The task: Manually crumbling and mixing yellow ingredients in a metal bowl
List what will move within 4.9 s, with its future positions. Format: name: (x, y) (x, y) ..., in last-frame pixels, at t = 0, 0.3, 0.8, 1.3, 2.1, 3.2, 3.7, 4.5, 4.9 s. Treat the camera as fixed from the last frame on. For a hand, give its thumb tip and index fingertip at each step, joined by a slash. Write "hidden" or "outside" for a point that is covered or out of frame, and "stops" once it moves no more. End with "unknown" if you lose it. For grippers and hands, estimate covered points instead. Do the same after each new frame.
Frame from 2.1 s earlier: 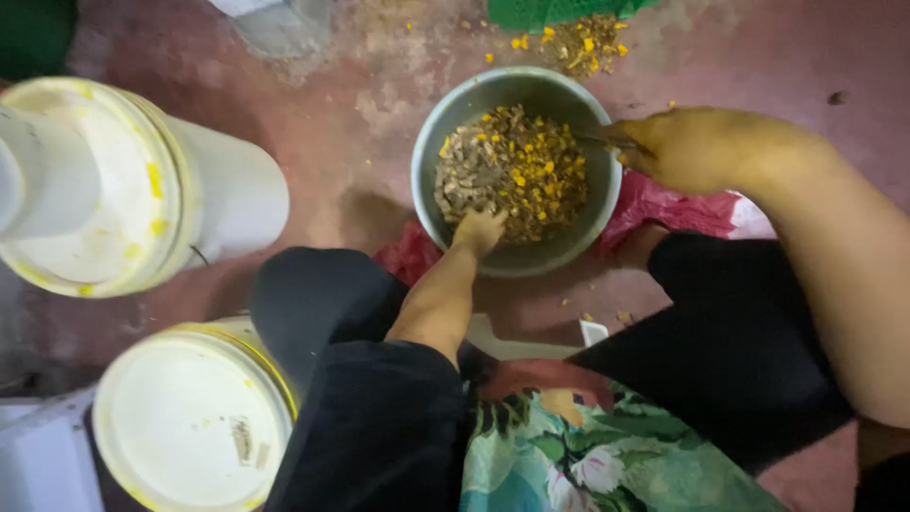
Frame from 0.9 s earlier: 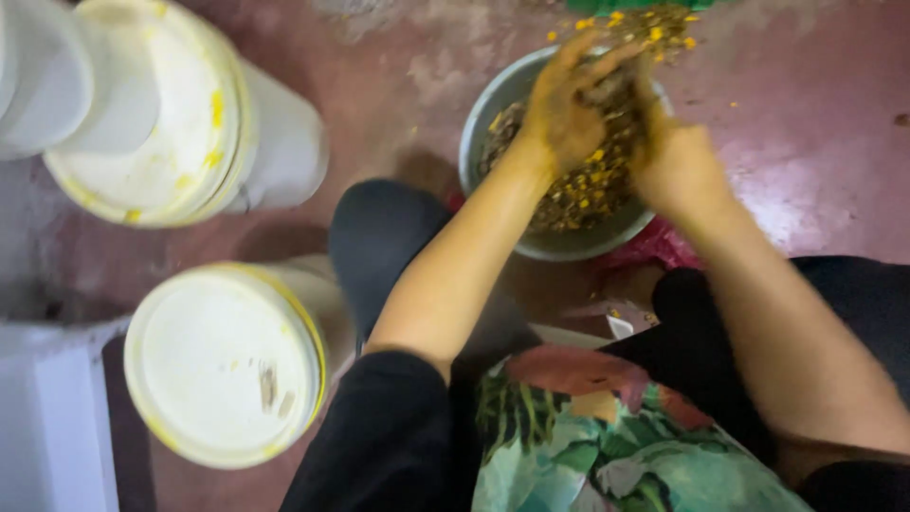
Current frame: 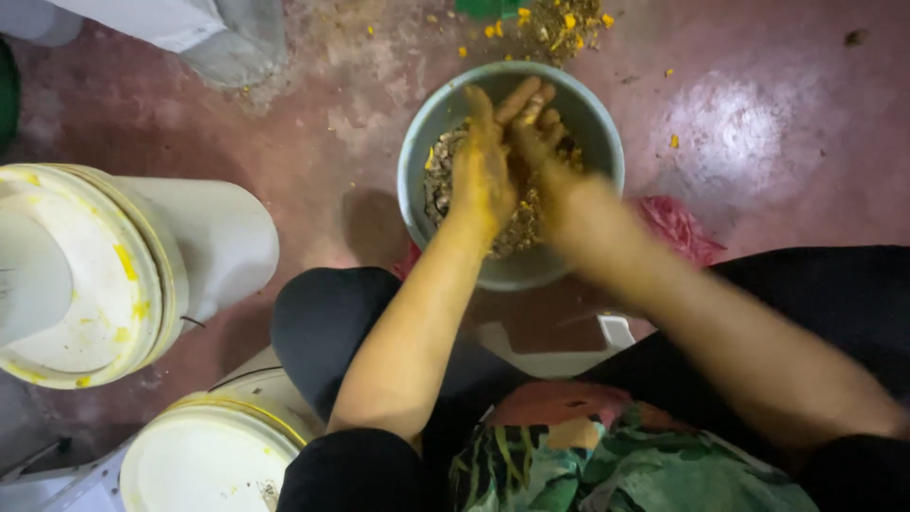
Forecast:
knife with wooden handle: (523, 145) (543, 153) (556, 123) (554, 139) (559, 153) hidden hidden (556, 137) (509, 198)
left hand: (466, 100)/(533, 85) (478, 99)/(547, 92) (467, 108)/(546, 90) (475, 114)/(459, 56) (517, 125)/(468, 68) (484, 107)/(536, 92) (451, 113)/(541, 124) (443, 104)/(535, 91) (443, 111)/(525, 93)
right hand: (561, 200)/(527, 123) (567, 221)/(536, 139) (572, 175)/(550, 96) (573, 203)/(549, 120) (572, 209)/(549, 136) (544, 204)/(533, 134) (551, 219)/(533, 188) (551, 189)/(549, 121) (525, 249)/(504, 194)

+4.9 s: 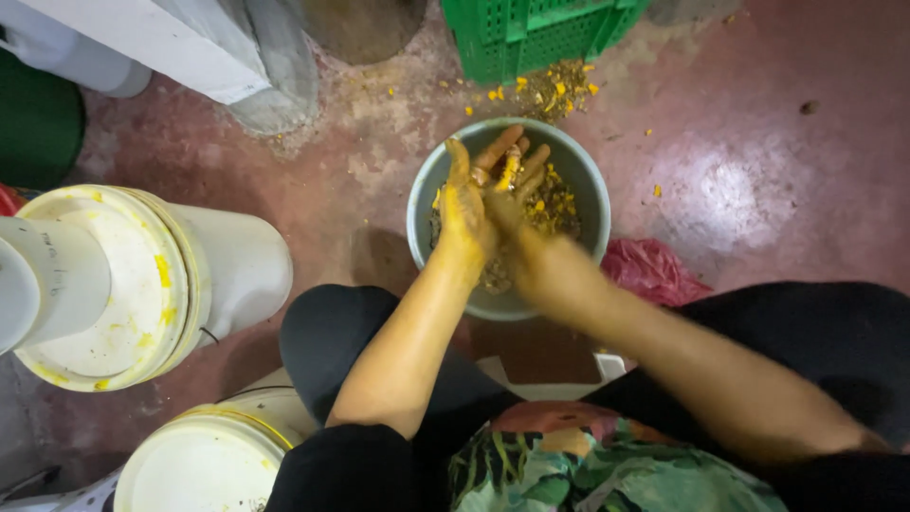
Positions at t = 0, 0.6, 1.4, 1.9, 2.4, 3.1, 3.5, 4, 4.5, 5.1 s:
knife with wooden handle: (500, 213) (563, 176) (534, 178) (536, 194) (533, 203) (572, 161) (544, 186) (567, 165) (556, 177) (562, 183)
slender turmeric root: (509, 169) (541, 171) (521, 199) (520, 196) (530, 184) (535, 185) (525, 185) (537, 181) (533, 194) (533, 198)
left hand: (445, 140)/(514, 129) (486, 147)/(541, 128) (467, 147)/(551, 150) (513, 177)/(545, 153) (528, 224)/(551, 144) (525, 221)/(550, 144) (520, 217)/(542, 139) (533, 215)/(527, 170) (532, 237)/(539, 142) (533, 226)/(529, 140)
right hand: (515, 258)/(496, 210) (535, 192)/(565, 137) (545, 202)/(554, 184) (541, 214)/(550, 207) (538, 232)/(541, 217) (565, 185)/(574, 184) (544, 214)/(552, 215) (559, 191)/(565, 191) (544, 190)/(550, 197) (552, 205)/(558, 214)

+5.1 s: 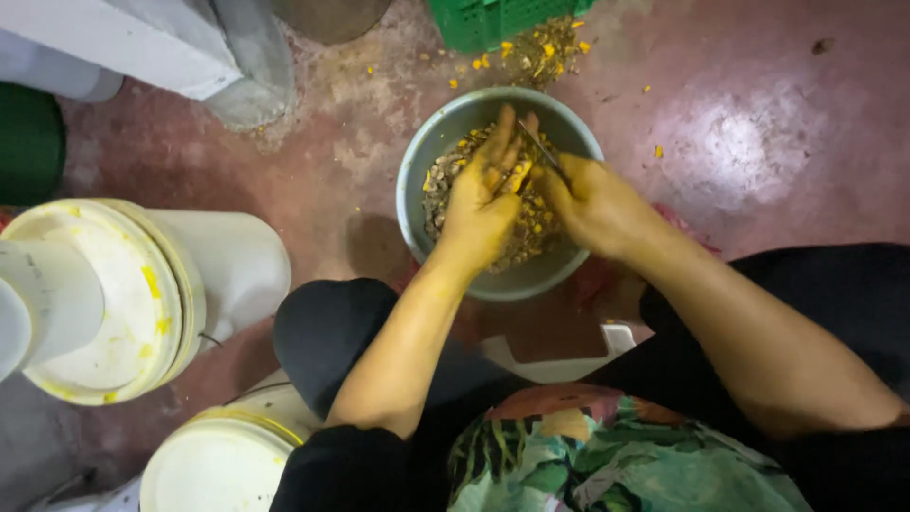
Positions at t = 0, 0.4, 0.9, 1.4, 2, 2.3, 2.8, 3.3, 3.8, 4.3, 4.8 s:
knife with wooden handle: (547, 156) (566, 139) (563, 145) (547, 138) (543, 139) (540, 155) (521, 168) (529, 145) (530, 160) (507, 192) (504, 220)
slender turmeric root: (518, 175) (524, 160) (526, 169) (517, 172) (521, 175) (522, 187) (517, 185) (512, 187) (506, 186) (493, 211) (480, 194)
left hand: (520, 204)/(508, 112) (506, 208)/(451, 95) (516, 208)/(449, 94) (514, 203)/(493, 107) (529, 211)/(495, 102) (524, 221)/(500, 111) (527, 212)/(492, 114) (478, 160)/(521, 115) (462, 150)/(522, 112) (436, 120)/(505, 134) (407, 122)/(472, 128)
right hand: (538, 181)/(547, 190) (557, 162)/(573, 180) (560, 164)/(570, 175) (548, 164)/(565, 147) (518, 179)/(552, 169) (517, 182)/(550, 192) (519, 189)/(542, 225) (539, 169)/(522, 195) (523, 208)/(541, 173) (512, 222)/(525, 203) (506, 244)/(518, 230)

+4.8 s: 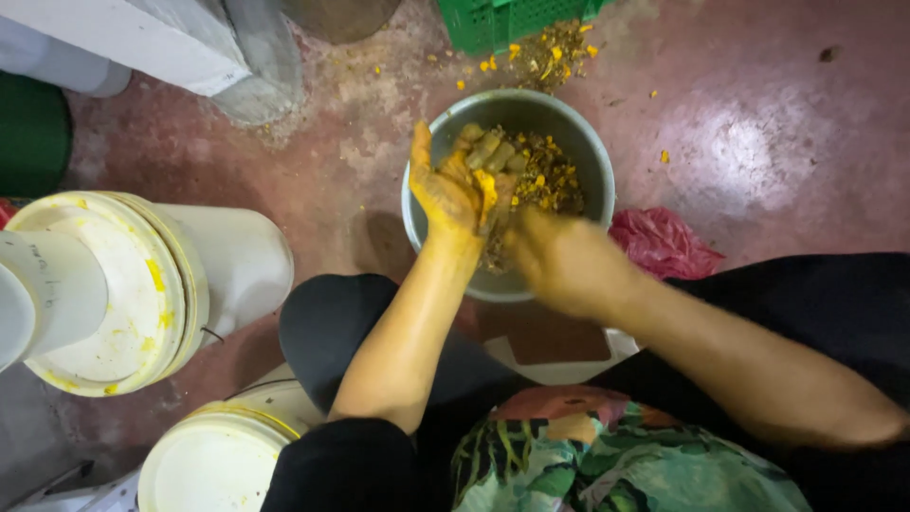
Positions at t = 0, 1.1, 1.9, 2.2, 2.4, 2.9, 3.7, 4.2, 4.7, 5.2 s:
knife with wooden handle: (509, 222) (506, 207) (518, 243) (560, 174) (583, 153) (551, 175) (542, 201) (528, 219) (555, 186) (597, 145)
slender turmeric root: (486, 195) (504, 196) (509, 187) (512, 151) (529, 141) (516, 190) (518, 187) (521, 188) (536, 157) (528, 167)
left hand: (415, 121)/(479, 128) (433, 115)/(508, 122) (457, 122)/(489, 132) (508, 147)/(496, 119) (527, 135)/(513, 104) (531, 138)/(546, 120) (523, 144)/(532, 130) (520, 146)/(524, 134) (546, 143)/(545, 120) (527, 138)/(538, 131)
right hand: (511, 245)/(523, 232) (514, 228)/(517, 237) (513, 269)/(534, 280) (564, 222)/(569, 185) (533, 189)/(574, 153) (515, 256)/(554, 174) (512, 240)/(546, 191) (527, 233)/(546, 217) (543, 204)/(557, 182) (554, 169)/(565, 157)

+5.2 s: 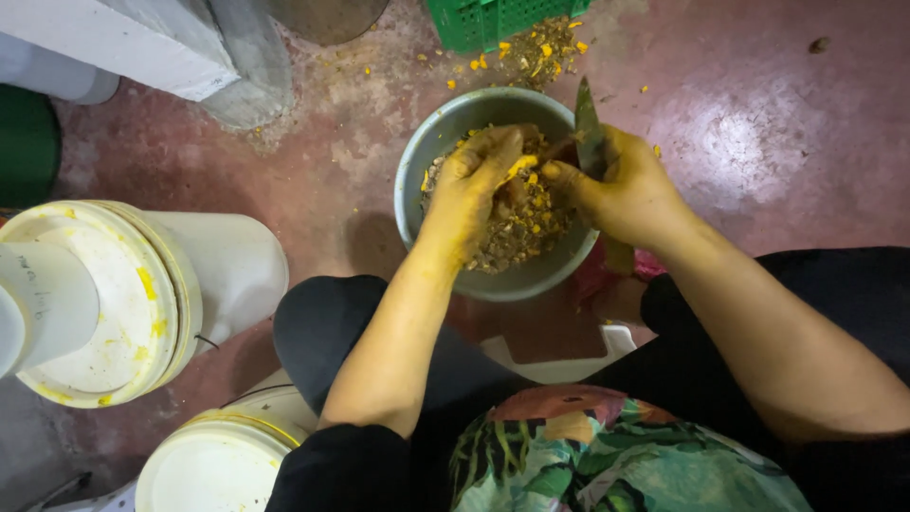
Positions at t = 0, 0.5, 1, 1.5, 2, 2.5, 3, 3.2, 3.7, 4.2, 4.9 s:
knife with wooden handle: (589, 142) (585, 138) (548, 175) (539, 201) (550, 185) (558, 198) (565, 198) (562, 190) (545, 199) (528, 216) (533, 218)
slender turmeric root: (520, 166) (535, 143) (535, 183) (532, 174) (536, 178) (531, 175) (523, 156) (523, 188) (526, 197) (525, 190) (522, 190)
left hand: (518, 137)/(529, 130) (514, 138)/(521, 116) (543, 139)/(554, 145) (526, 141)/(543, 143) (538, 139)/(543, 138) (524, 134)/(524, 142) (516, 118)/(532, 134) (528, 135)/(529, 141) (557, 146)/(549, 157) (539, 142)/(530, 158) (538, 137)/(535, 154)
right hand: (546, 168)/(557, 155) (553, 152)/(564, 162) (518, 231)/(560, 174) (522, 228)/(554, 204) (526, 235)/(559, 177) (525, 238)/(561, 188) (537, 211)/(550, 207) (529, 235)/(562, 186) (525, 238)/(557, 193) (530, 234)/(553, 213) (532, 232)/(549, 211)

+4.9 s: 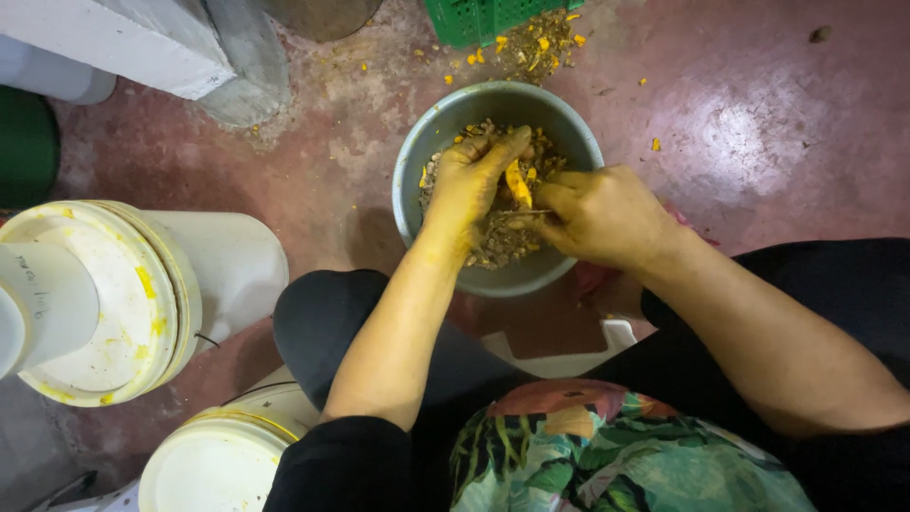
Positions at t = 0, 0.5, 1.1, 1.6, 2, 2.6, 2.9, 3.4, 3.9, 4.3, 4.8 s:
knife with wooden handle: (529, 212) (542, 185) (537, 204) (531, 217) (546, 226) (555, 189) (557, 190) (559, 190) (542, 168) (549, 132) (534, 133)
slender turmeric root: (518, 183) (520, 193) (522, 182) (505, 145) outside hidden hidden hidden hidden hidden hidden
thick brown turmeric root: hidden hidden hidden hidden hidden hidden hidden hidden (492, 196) (497, 171) (465, 187)
left hand: (533, 130)/(530, 147) (552, 139)/(546, 148) (537, 139)/(519, 160) (492, 107)/(484, 130) outside (501, 238)/(484, 198) (503, 242)/(498, 233) (482, 210)/(453, 187) (513, 211)/(495, 192) (516, 186)/(516, 166) (448, 154)/(451, 135)
right hand: (528, 226)/(545, 205) (516, 240)/(541, 189) (518, 231)/(549, 195) (536, 232)/(554, 215) (533, 245)/(566, 231) (554, 213)/(576, 188) (556, 212)/(578, 189) (561, 206)/(577, 186) (561, 180)/(551, 175) (561, 179)/(554, 121) (506, 173)/(507, 140)

